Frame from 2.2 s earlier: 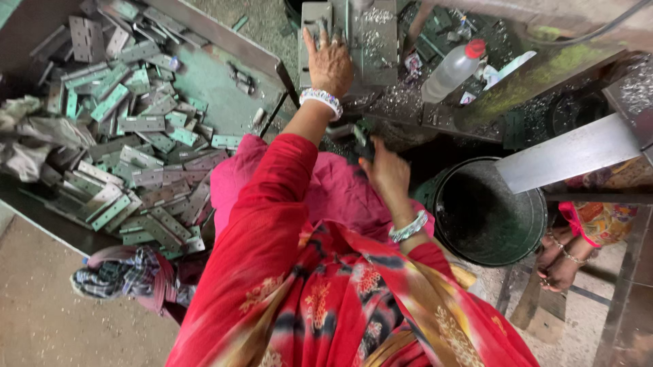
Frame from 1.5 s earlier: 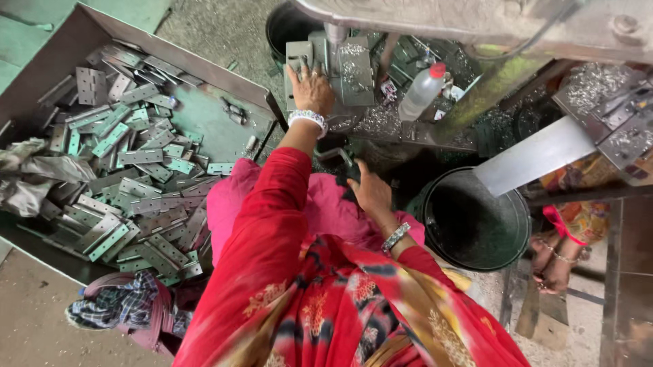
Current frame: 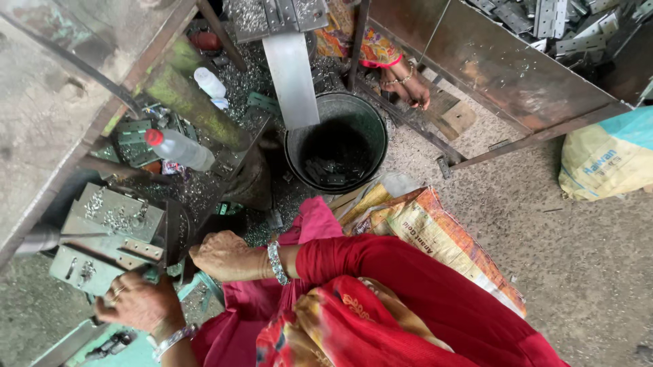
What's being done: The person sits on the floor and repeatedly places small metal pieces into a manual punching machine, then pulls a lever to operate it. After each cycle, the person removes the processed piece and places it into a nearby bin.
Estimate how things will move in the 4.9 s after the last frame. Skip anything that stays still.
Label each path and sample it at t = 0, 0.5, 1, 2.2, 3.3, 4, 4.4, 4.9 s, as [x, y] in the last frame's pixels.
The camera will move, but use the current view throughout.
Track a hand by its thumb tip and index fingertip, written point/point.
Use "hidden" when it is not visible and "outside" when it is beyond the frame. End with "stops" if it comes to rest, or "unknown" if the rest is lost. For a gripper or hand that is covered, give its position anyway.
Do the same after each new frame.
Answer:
bent machine lever with black grip: [190, 265] [185, 267] [187, 268] [208, 276] [223, 284] [224, 282] [237, 278] [185, 279]
steel hinge with holes: [141, 251] [125, 249] [97, 295] [75, 288] [59, 301] [53, 302] [69, 281] [61, 281]
left hand: [159, 263]/[142, 275] [131, 250]/[118, 245] [162, 286]/[119, 285] [126, 274]/[105, 275] [106, 279]/[78, 272] [99, 281]/[71, 278] [114, 261]/[92, 259] [66, 357]/[65, 356]
right hand: [211, 261]/[208, 253] [206, 262]/[205, 252] [202, 281]/[191, 259] [222, 283]/[210, 258] [234, 294]/[222, 267] [236, 294]/[225, 269] [236, 286]/[228, 260] [202, 272]/[192, 253]

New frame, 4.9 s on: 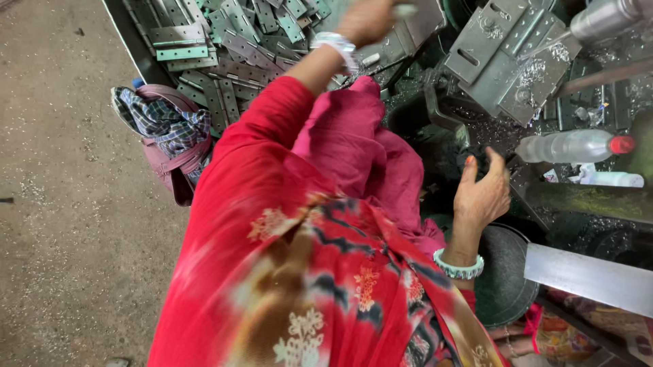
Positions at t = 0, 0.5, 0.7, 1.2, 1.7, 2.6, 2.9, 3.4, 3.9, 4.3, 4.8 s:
bent machine lever with black grip: [465, 146] [463, 141] [463, 144] [466, 145] [468, 147] [471, 151] [466, 144] [453, 148] [436, 166] [461, 143] [459, 149]
steel hinge with holes: hidden hidden [272, 36] [497, 122] [498, 152] [499, 104] [504, 92] [496, 70] [497, 71] [529, 30] [529, 30]
left hand: [403, 17]/[400, 13] [251, 34]/[249, 21] [264, 41]/[261, 41] [470, 121]/[472, 106] [472, 136]/[472, 130] [469, 91]/[471, 71] [479, 103]/[480, 79] [472, 84]/[468, 70] [467, 102]/[457, 87] [465, 94]/[464, 70] [404, 27]/[402, 18]
right hand: [470, 164]/[493, 157] [458, 156]/[475, 152] [455, 155]/[476, 148] [465, 152]/[502, 128] [467, 155]/[474, 144] [471, 157]/[490, 146] [458, 160]/[485, 144] [438, 174]/[465, 148] [422, 190]/[450, 169] [455, 155]/[476, 147] [454, 160]/[472, 157]

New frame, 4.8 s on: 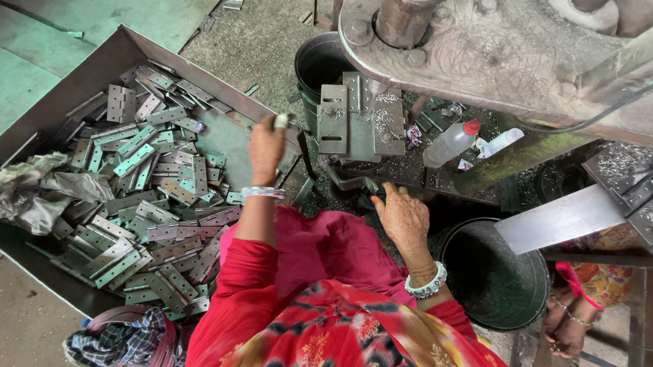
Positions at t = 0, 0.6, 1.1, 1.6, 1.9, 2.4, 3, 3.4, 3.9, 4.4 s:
steel hinge with holes: hidden hidden hidden [188, 171] [185, 165] [204, 126] [373, 173] [388, 178] [387, 190] [389, 190]
left hand: [284, 121]/[280, 115] [222, 178]/[194, 165] [211, 179]/[188, 160] [209, 176]/[188, 168] [198, 175]/[191, 177] [210, 132]/[198, 122] [376, 177]/[378, 156] [389, 191]/[392, 172] [386, 191]/[391, 176] [386, 191]/[390, 178]
right hand: [374, 199]/[388, 189] [372, 198]/[387, 185] [374, 204]/[388, 189] [374, 204]/[388, 190] [374, 207]/[388, 193] [375, 207]/[389, 193] [381, 199]/[401, 169] [380, 202]/[400, 170] [389, 201]/[401, 179] [392, 203]/[399, 177]

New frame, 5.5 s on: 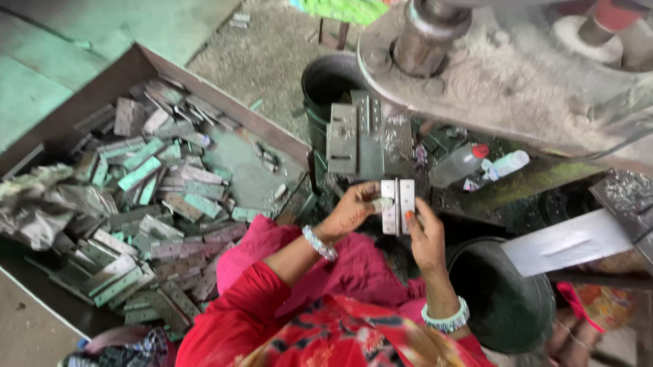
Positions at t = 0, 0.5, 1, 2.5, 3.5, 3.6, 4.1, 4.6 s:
bent machine lever with black grip: hidden [402, 228] [402, 228] [402, 228] [394, 211] [383, 204] [331, 155] [337, 168]
steel hinge with holes: [398, 207] [411, 211] [422, 204] [399, 197] [381, 187] [372, 180] [289, 122] [328, 167]
left hand: [387, 203]/[393, 189] [401, 219]/[404, 173] [403, 215]/[414, 193] [393, 197]/[391, 186] [371, 183]/[372, 177] [359, 177]/[362, 168] [262, 144]/[273, 128] [323, 165]/[322, 151]
right hand: [407, 209]/[410, 195] [415, 211]/[421, 194] [442, 198]/[432, 194] [422, 200]/[418, 198] [401, 218]/[409, 204] [401, 216]/[408, 204] [396, 199]/[398, 194] [396, 201]/[400, 195]

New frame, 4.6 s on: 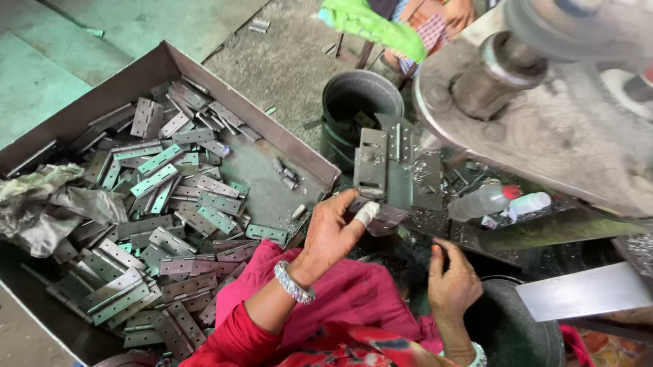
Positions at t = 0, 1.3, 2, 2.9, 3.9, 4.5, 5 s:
bent machine lever with black grip: [418, 243] [448, 273] [435, 270] [431, 268] [444, 282] [499, 310] [493, 306]
steel hinge with holes: [377, 212] [411, 179] [414, 163] [414, 152] [418, 140] [436, 177] [413, 194]
left hand: [373, 210]/[371, 194] [411, 193]/[398, 180] [408, 183]/[401, 166] [413, 177]/[406, 156] [410, 161]/[409, 138] [419, 181]/[417, 165] [413, 207]/[399, 186]
right hand: [436, 246]/[440, 239] [414, 265]/[428, 240] [403, 268]/[426, 244] [400, 264]/[422, 246] [406, 270]/[428, 250] [441, 243]/[441, 239] [443, 245]/[445, 243]

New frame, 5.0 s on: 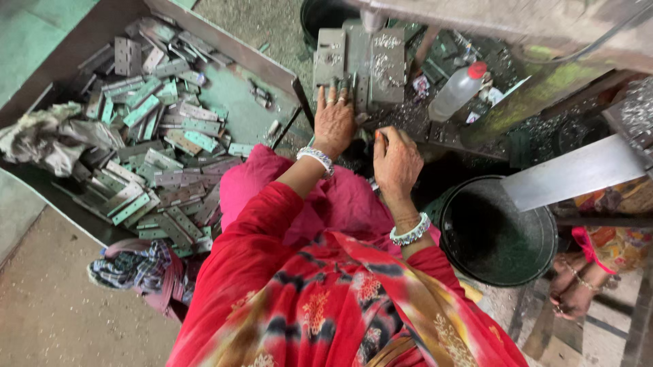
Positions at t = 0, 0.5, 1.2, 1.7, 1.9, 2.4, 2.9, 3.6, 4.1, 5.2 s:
bent machine lever with black grip: [368, 141] [367, 141] [366, 156] [366, 161] [366, 153] [359, 163] [368, 146] [364, 137] [367, 136] hidden
steel hinge with holes: [353, 95] [352, 74] [349, 68] [348, 62] [349, 52] [339, 46] [356, 45] stops
steel hinge with holes: hidden hidden hidden hidden hidden hidden hidden [185, 107] [196, 112] [371, 132]
left hand: [362, 113]/[347, 95] [356, 94]/[347, 74] [350, 89]/[348, 73] [352, 93]/[346, 74] [358, 90]/[346, 63] [345, 77]/[339, 57] [272, 93]/[268, 93] [221, 139]/[207, 109] [212, 142]/[215, 120] [374, 123]/[372, 119]
right hand: [377, 134]/[381, 133] [366, 154]/[384, 135] [358, 174]/[379, 152] [360, 177]/[378, 158] [363, 173]/[380, 153] [355, 177]/[371, 155] [367, 156]/[384, 143] [364, 148]/[381, 135] [365, 147]/[381, 137] [369, 141]/[384, 124]

